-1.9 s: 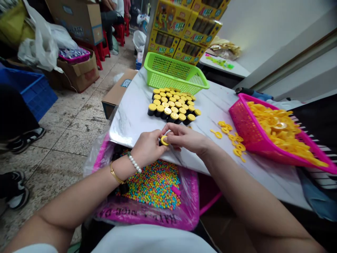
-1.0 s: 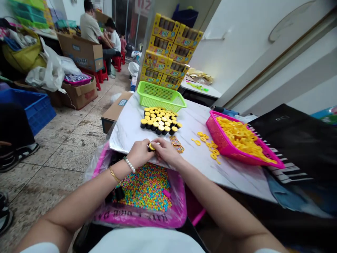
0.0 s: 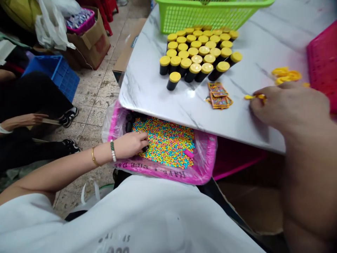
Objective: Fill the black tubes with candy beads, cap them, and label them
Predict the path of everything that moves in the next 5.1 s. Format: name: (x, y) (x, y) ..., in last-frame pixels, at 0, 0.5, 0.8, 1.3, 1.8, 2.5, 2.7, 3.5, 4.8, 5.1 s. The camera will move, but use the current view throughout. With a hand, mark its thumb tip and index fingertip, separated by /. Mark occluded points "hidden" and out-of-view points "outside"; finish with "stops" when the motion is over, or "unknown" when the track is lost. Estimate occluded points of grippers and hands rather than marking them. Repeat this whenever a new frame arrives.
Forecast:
black tube: (144, 145) (160, 147) (172, 124) (176, 109) (177, 110) (179, 114) (179, 110) (177, 115) (175, 112) (175, 111)
yellow cap: (258, 97) (266, 103) (262, 106) (186, 110) (187, 110) (183, 110) (183, 105) (180, 111) (183, 107) (182, 106)
left hand: (145, 148)/(146, 147) (158, 152)/(167, 147) (173, 133)/(179, 123) (182, 114)/(183, 108) (185, 113)/(183, 111) (184, 96)/(179, 109) (184, 111)/(184, 112) (183, 112)/(183, 107) (178, 112)/(177, 108) (177, 112)/(174, 110)
right hand: (250, 99)/(259, 96) (272, 104)/(268, 95) (261, 105)/(261, 97) (181, 98)/(182, 100) (182, 97)/(185, 102) (180, 98)/(186, 102) (180, 97)/(187, 103) (181, 103)/(186, 104) (176, 109)/(179, 106) (174, 112)/(176, 110)

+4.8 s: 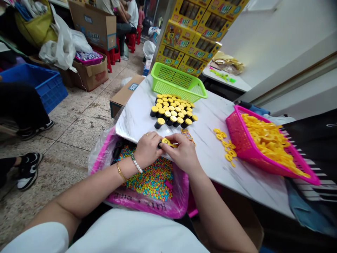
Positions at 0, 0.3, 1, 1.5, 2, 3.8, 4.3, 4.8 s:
black tube: (161, 144) (160, 144) (162, 145) (163, 144) (169, 132) (167, 126) stops
yellow cap: (166, 141) (165, 140) (166, 143) (167, 142) (172, 128) (170, 122) stops
left hand: (163, 145)/(163, 142) (163, 145)/(161, 143) (168, 149)/(162, 144) (168, 148)/(162, 144) (166, 147)/(163, 139) (132, 171)/(133, 164) (127, 170)/(130, 163) (128, 171)/(134, 166)
right hand: (163, 143)/(165, 141) (162, 145)/(163, 144) (173, 146)/(172, 146) (162, 143)/(174, 145) (167, 130)/(171, 129) (207, 148)/(212, 142) (208, 120)/(210, 120) (196, 125)/(199, 121)

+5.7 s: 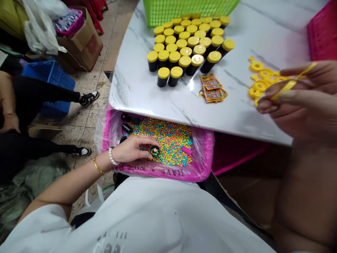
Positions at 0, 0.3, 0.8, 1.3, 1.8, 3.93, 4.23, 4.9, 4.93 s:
black tube: (154, 151) (169, 120) (169, 104) (171, 103) (172, 102) (185, 86) stops
yellow cap: (284, 89) (202, 119) (177, 101) (180, 104) (176, 98) (191, 78) stops
black tube: hidden hidden hidden hidden hidden hidden (158, 149) (165, 142) (166, 140)
yellow cap: hidden hidden hidden hidden hidden hidden (283, 103) (260, 103) (252, 105)
left hand: (152, 156)/(160, 149) (165, 124)/(173, 114) (174, 107)/(177, 103) (177, 99)/(175, 110) (178, 104)/(175, 98) (138, 125)/(136, 121) (158, 154)/(155, 145) (164, 148)/(168, 140) (165, 146)/(168, 138)
right hand: (261, 92)/(257, 85) (205, 115)/(203, 116) (171, 91)/(185, 95) (171, 92)/(185, 95) (181, 89)/(181, 98) unknown

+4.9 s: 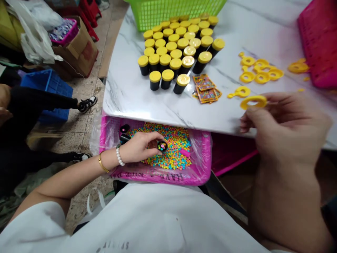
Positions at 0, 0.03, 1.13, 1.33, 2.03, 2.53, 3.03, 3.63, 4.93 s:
black tube: (162, 146) (162, 145) (166, 108) (166, 110) (166, 113) stops
yellow cap: (253, 103) (245, 105) (186, 104) (169, 113) (171, 110) stops
left hand: (161, 152)/(165, 143) (162, 151)/(165, 142) (168, 116)/(167, 108) (165, 114)/(165, 107) (164, 118)/(164, 114) (162, 103)/(162, 117) (171, 117)/(169, 115) (169, 117)/(171, 114) (171, 117)/(169, 110)
right hand: (242, 106)/(247, 98) (239, 106)/(241, 99) (187, 103)/(188, 96) (168, 104)/(171, 101) (167, 101)/(168, 101) (164, 104)/(167, 105) (165, 104)/(167, 104) (166, 106)/(168, 102) (178, 110)/(176, 107)

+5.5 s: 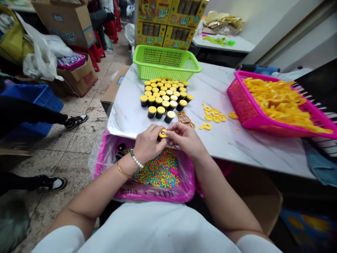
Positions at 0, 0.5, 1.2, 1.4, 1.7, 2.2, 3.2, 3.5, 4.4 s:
black tube: (160, 136) (159, 136) (158, 136) (160, 135) (160, 135) (138, 114) stops
yellow cap: (163, 134) (164, 132) (162, 134) (164, 131) (162, 130) (139, 108) stops
black tube: hidden hidden hidden hidden hidden hidden hidden (155, 166) (157, 149)
yellow cap: (207, 126) (207, 126) (207, 126) (207, 126) (207, 126) (208, 128) (201, 134) (200, 134) (208, 132)
left hand: (164, 137)/(166, 131) (165, 136)/(166, 132) (161, 138)/(160, 137) (160, 138)/(158, 137) (158, 136)/(160, 129) (136, 118)/(133, 112) (155, 174)/(158, 169) (155, 169)/(163, 158) (156, 153)/(163, 144)
right hand: (164, 131)/(168, 132) (176, 136)/(171, 132) (161, 127)/(163, 129) (158, 134)/(159, 132) (163, 133)/(161, 126) (207, 134)/(211, 128) (199, 135)/(201, 135) (199, 137)/(201, 135) (203, 136)/(204, 126)

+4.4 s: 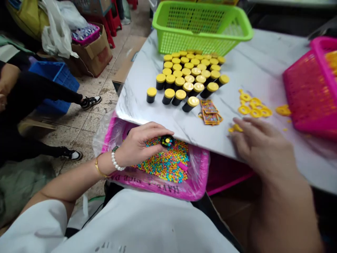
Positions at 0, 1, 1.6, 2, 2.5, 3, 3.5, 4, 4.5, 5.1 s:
black tube: (167, 141) (175, 126) (177, 123) (175, 123) (172, 124) (173, 124) (174, 125) (178, 134) (168, 129) (168, 127)
yellow cap: (238, 127) (207, 153) (189, 117) (186, 123) (178, 123) (180, 125) (179, 122) (182, 131) (172, 126) (173, 124)
left hand: (165, 146)/(175, 136) (177, 130)/(176, 122) (178, 130)/(177, 123) (177, 129)/(177, 123) (177, 129)/(178, 124) (181, 115)/(179, 123) (180, 128)/(180, 122) (184, 138)/(178, 131) (167, 129)/(177, 120) (173, 130)/(178, 119)
right hand: (229, 131)/(234, 119) (213, 156)/(210, 154) (194, 122)/(195, 122) (184, 121)/(186, 118) (175, 117)/(179, 116) (175, 113)/(184, 118) (187, 116)/(181, 118) (189, 120)/(183, 118) (168, 132)/(172, 126) (179, 125)/(179, 126)

